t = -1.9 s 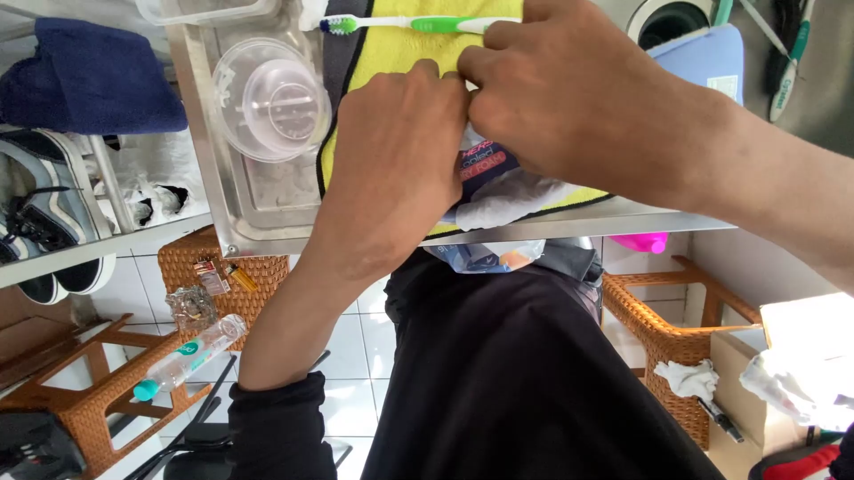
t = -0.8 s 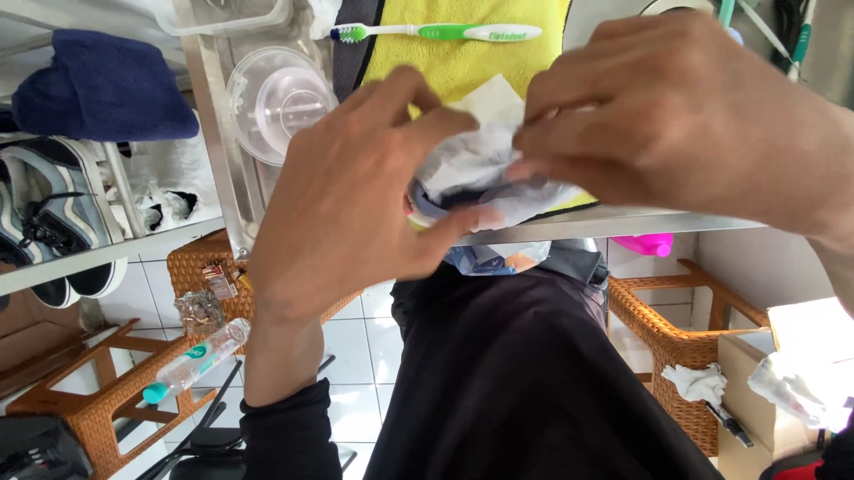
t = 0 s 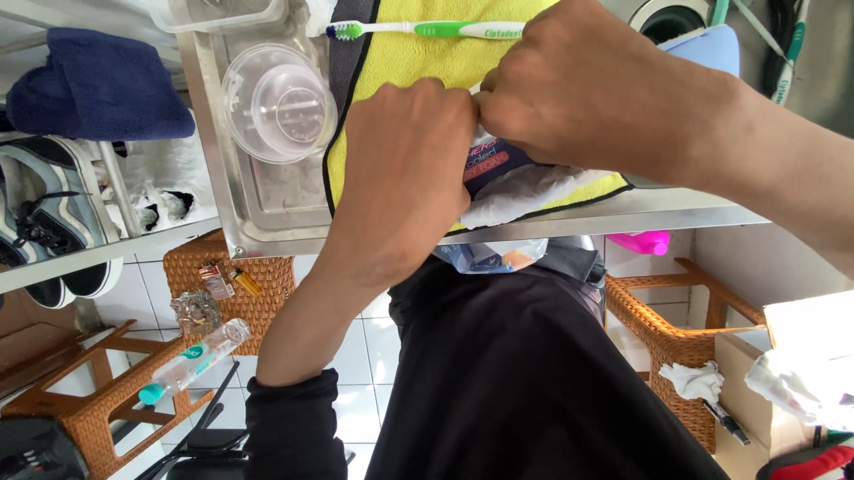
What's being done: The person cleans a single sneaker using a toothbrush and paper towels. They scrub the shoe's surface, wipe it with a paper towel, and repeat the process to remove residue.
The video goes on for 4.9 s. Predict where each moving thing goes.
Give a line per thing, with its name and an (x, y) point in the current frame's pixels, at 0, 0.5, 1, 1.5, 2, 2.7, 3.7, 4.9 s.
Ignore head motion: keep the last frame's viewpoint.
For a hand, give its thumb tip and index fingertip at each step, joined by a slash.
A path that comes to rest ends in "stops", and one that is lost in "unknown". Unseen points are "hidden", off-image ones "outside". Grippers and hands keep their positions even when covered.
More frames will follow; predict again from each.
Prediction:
beige sneaker with blue tongue: (518, 160) (523, 158) (557, 153) (545, 159) (541, 158) (490, 114) (514, 131) (549, 158)
green and white toothbrush: (431, 29) (431, 29) (431, 29) (431, 29) (431, 29) (413, 9) outside (532, 143)
damp white paper towel: (476, 120) (478, 112) (504, 118) (494, 137) (465, 131) (415, 99) (452, 139) (472, 183)
left hand: (429, 167)/(447, 154) (424, 140)/(443, 143) (452, 173)/(449, 141) (449, 174)/(459, 90) (451, 170)/(443, 121) (359, 228)/(337, 122) (396, 209)/(401, 180) (421, 218)/(413, 218)
right hand: (550, 86)/(566, 128) (553, 84)/(561, 126) (521, 166)/(487, 112) (511, 127)/(482, 109) (516, 144)/(501, 123) (478, 20)/outside outside (571, 148)/(529, 114)

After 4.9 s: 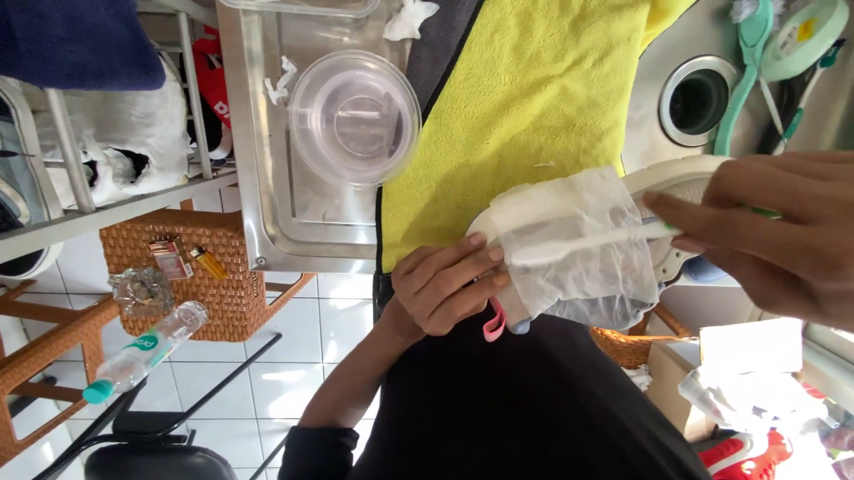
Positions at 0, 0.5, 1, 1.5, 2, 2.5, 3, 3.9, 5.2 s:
beige sneaker with blue tongue: (654, 240) (645, 253) (652, 255) (649, 255) (653, 252) (655, 259) stops
green and white toothbrush: (654, 231) (634, 172) (664, 184) (724, 226) (715, 284) (719, 261) (731, 236) (713, 132) (707, 174)
damp white paper towel: (567, 247) (568, 260) (573, 262) (571, 264) (569, 262) (571, 262) (572, 264) stops
left hand: (503, 269)/(502, 272) (516, 280)/(515, 286) (517, 284)/(514, 290) (511, 286)/(511, 292) (510, 286)/(511, 292) (506, 282)/(511, 291) (508, 287)/(512, 293) (514, 298)/(518, 299) (516, 307)/(524, 301)
right hand: (685, 240)/(652, 200) (674, 169)/(634, 145) (724, 197)/(677, 172) (773, 280)/(760, 228) (776, 318)/(739, 278) (766, 283)/(735, 250) (774, 262)/(745, 236) (767, 156)/(728, 118) (746, 174)/(718, 147)

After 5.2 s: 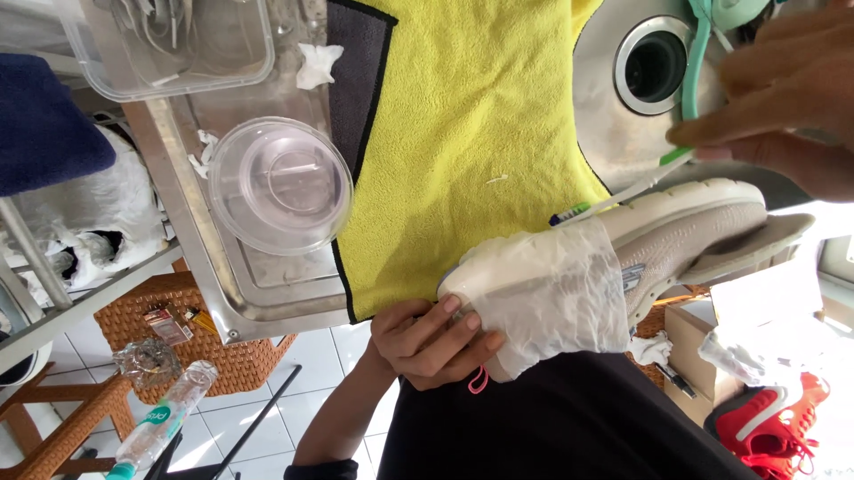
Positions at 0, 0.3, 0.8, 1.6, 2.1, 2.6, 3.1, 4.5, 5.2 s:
beige sneaker with blue tongue: (627, 267) (628, 267) (625, 263) (628, 269) (629, 275) (624, 254) (640, 248) (615, 331) (662, 322)
green and white toothbrush: (660, 169) (675, 164) (596, 193) (602, 175) (648, 244) (747, 299) (692, 307) (662, 279) (676, 257)
damp white paper towel: (544, 293) (541, 295) (544, 291) (545, 293) (547, 287) (533, 264) (546, 251) (585, 302) (593, 307)
left hand: (494, 340)/(497, 338) (494, 338)/(496, 338) (500, 344)/(497, 338) (497, 335)/(498, 337) (487, 323)/(478, 330) (469, 320)/(437, 291) (513, 321)/(450, 259) (588, 400)/(566, 285) (591, 438)/(561, 323)
right hand: (704, 159)/(670, 134) (710, 146)/(688, 127) (662, 182)/(619, 146) (663, 152)/(617, 134) (689, 242)/(662, 221) (822, 305)/(797, 253) (765, 291)/(713, 291) (684, 222)/(708, 276) (648, 236)/(674, 265)

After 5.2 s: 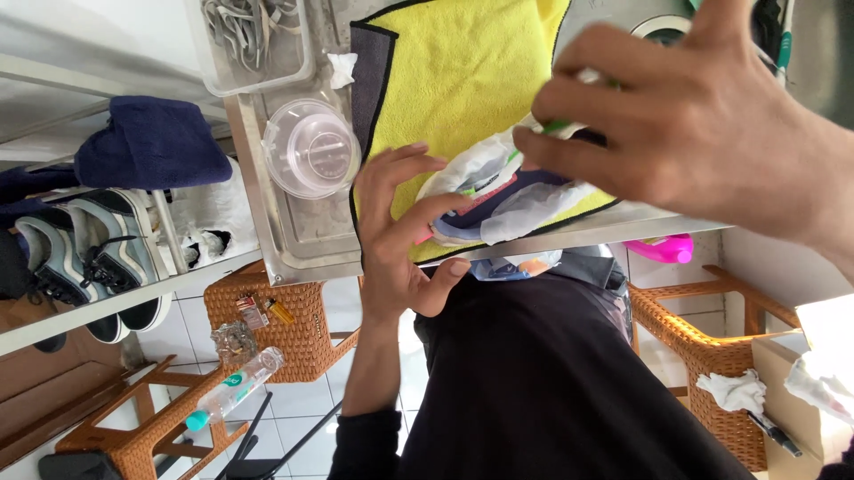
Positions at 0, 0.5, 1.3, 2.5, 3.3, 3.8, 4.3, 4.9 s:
beige sneaker with blue tongue: (534, 180) (521, 191) (566, 164) (578, 158) (543, 164) (547, 172) (543, 170) (553, 162)
green and white toothbrush: (547, 131) (600, 121) (607, 135) (633, 136) (583, 189) (506, 186) (508, 182) (573, 129)
damp white paper towel: (474, 167) (491, 156) (501, 147) (514, 150) (511, 147) (499, 150) (498, 156) (483, 160)
left hand: (462, 260)/(471, 202) (491, 276)/(454, 212) (527, 264)/(438, 202) (474, 183)/(497, 133) (465, 177)/(480, 148) (465, 174)/(478, 108) (480, 184)/(491, 100) (483, 190)/(484, 99)
right hand: (524, 116)/(543, 135) (536, 114)/(592, 143) (622, 110)/(669, 156) (630, 78)/(670, 129) (557, 143)/(550, 124) (514, 131)/(496, 126) (546, 122)/(501, 130) (584, 164)/(541, 90)

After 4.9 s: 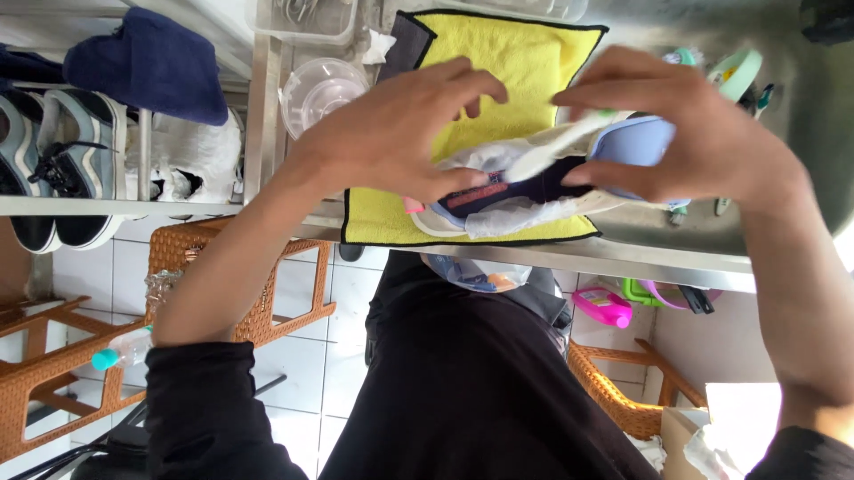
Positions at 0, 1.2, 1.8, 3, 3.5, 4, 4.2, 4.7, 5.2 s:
green and white toothbrush: (574, 133) (577, 76) (422, 89) stops
dry white paper towel: hidden hidden hidden (488, 279) (478, 390) (311, 227) (318, 193) (350, 183) (398, 266)
left hand: (479, 183)/(500, 107) (256, 108)/(234, 65) (272, 97)/(262, 66) (282, 159)/(282, 140) (405, 474)/(362, 286) (270, 345)/(182, 155) (233, 202)/(187, 70) (231, 196)/(224, 227) (172, 240)/(246, 274)
right hand: (568, 183)/(551, 110) (665, 106)/(655, 73) unknown

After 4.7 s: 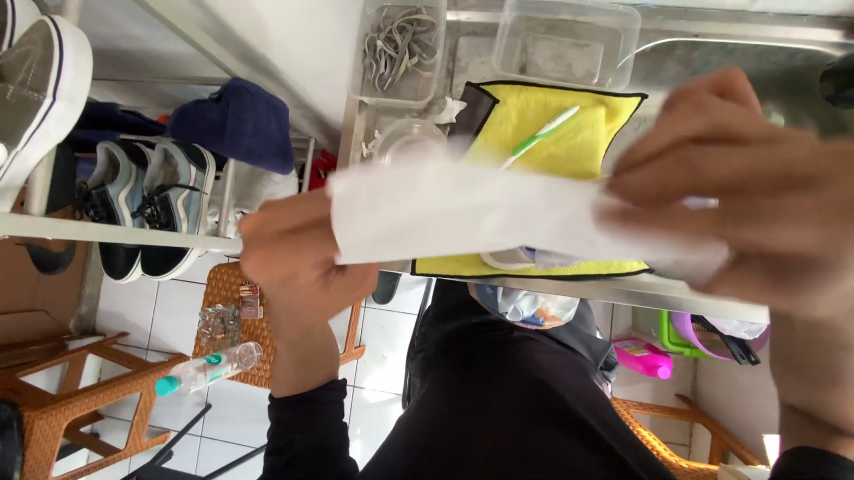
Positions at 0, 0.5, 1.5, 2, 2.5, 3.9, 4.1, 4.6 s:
dry white paper towel: (487, 213) (540, 275) (431, 283) (440, 322) (415, 257) (432, 286) (440, 282) (413, 265)
left hand: (388, 224)/(376, 248) (402, 246)/(429, 277) (327, 283)/(282, 213) (334, 277)/(272, 240) (326, 282)/(226, 263) (318, 350)/(335, 298) (327, 337)/(349, 297) (317, 301)/(333, 278)
right hand: (655, 237)/(631, 226) (702, 266)/(738, 211) (552, 341)/(594, 318) (576, 463)/(729, 363) (452, 296)/(534, 290) (628, 187)/(582, 111) (546, 216)/(545, 153) (474, 201)/(486, 199)

